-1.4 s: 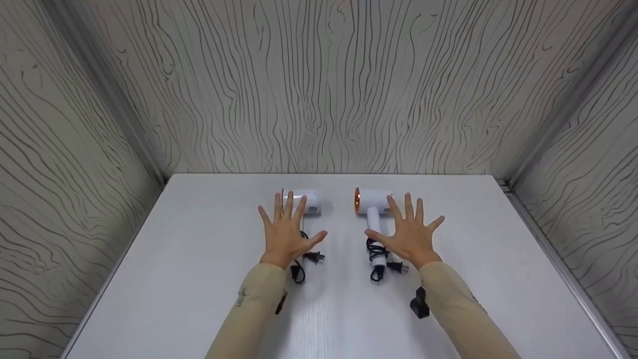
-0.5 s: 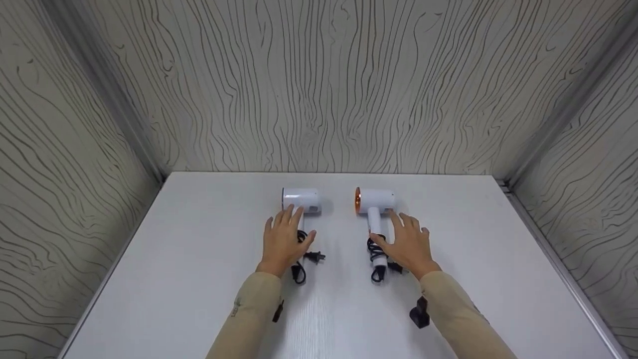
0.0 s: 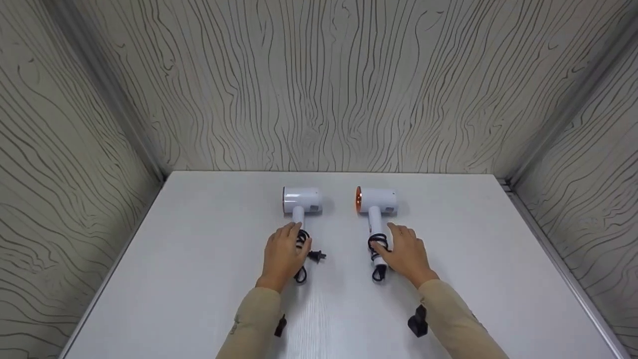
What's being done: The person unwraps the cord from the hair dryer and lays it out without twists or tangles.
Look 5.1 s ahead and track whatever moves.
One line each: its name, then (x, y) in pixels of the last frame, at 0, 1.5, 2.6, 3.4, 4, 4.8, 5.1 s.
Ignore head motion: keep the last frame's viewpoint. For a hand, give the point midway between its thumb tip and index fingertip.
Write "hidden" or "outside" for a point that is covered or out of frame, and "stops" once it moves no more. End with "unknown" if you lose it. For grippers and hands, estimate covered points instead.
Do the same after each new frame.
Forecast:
left hand: (314, 239) (327, 272) stops
right hand: (389, 241) (391, 264) (394, 265) (390, 265) (388, 264) (395, 256) (396, 256)

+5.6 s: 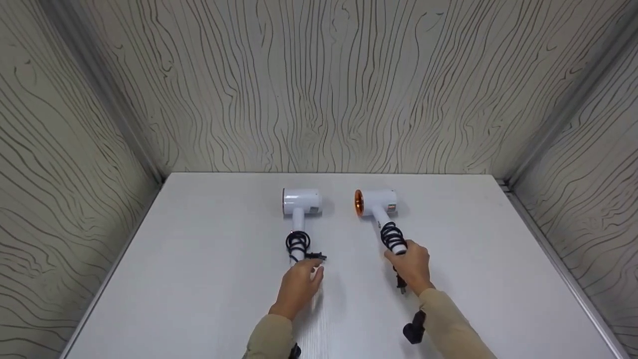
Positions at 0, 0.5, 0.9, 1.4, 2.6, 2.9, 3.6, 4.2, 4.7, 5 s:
white hair dryer with copper nozzle and black cord: (380, 213) (380, 209) (376, 208) (373, 208) (364, 219) (359, 222) (350, 226) (345, 231) (340, 231) (339, 230)
left hand: (329, 274) (331, 266) (329, 258) (328, 250) (327, 231) (326, 228) (324, 226) (327, 230) (324, 233) (322, 233)
right hand: (399, 258) (403, 257) (402, 256) (405, 261) (407, 272) (406, 273) (402, 276) (397, 279) (396, 274) (399, 270)

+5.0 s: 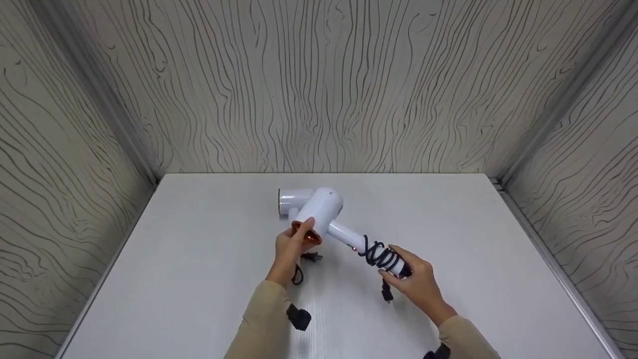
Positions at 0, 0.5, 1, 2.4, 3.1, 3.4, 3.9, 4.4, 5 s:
white hair dryer with copper nozzle and black cord: (334, 229) (329, 225) (324, 223) (320, 228) (323, 236) (323, 237) (322, 235) (319, 229) (317, 224)
left hand: (317, 232) (309, 232) (304, 231) (302, 234) (305, 239) (306, 239) (302, 238) (301, 237) (298, 235)
right hand: (393, 268) (398, 263) (394, 275) (415, 252) (427, 242) (429, 242) (429, 250) (428, 265) (427, 275)

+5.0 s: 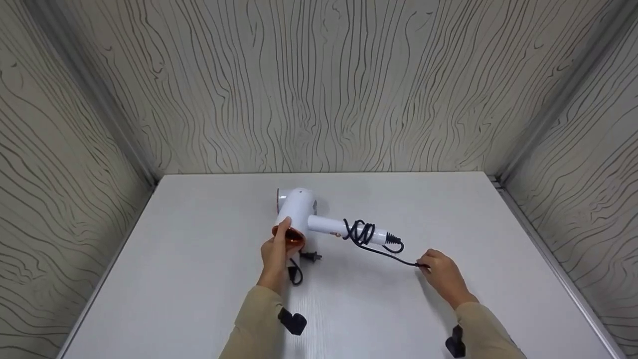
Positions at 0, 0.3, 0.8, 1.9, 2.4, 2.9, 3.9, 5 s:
right hand: (427, 274) (425, 276) (425, 277) (417, 280) (405, 275) (391, 270) (388, 269) (411, 255)

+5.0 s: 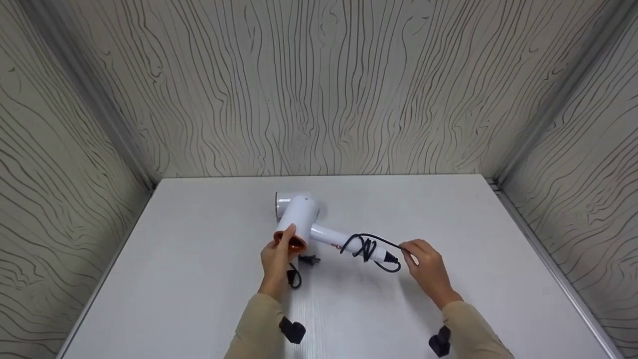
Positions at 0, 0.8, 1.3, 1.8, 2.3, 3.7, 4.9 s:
right hand: (410, 258) (405, 271) (401, 280) (403, 285) (412, 282) (401, 278) (377, 271)

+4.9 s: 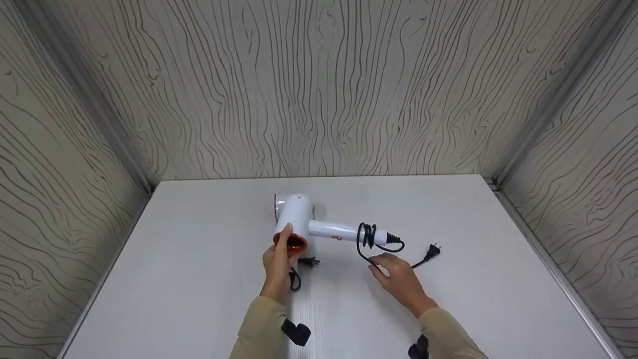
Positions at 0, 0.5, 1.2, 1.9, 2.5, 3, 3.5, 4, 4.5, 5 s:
left hand: (296, 240) (295, 241) (292, 243) (291, 244) (291, 245) (290, 245) (291, 244) (289, 242) (286, 239) (282, 239)
right hand: (377, 272) (378, 274) (384, 272) (392, 268) (396, 260) (397, 259) (395, 265) (395, 276) (392, 281) (395, 285)

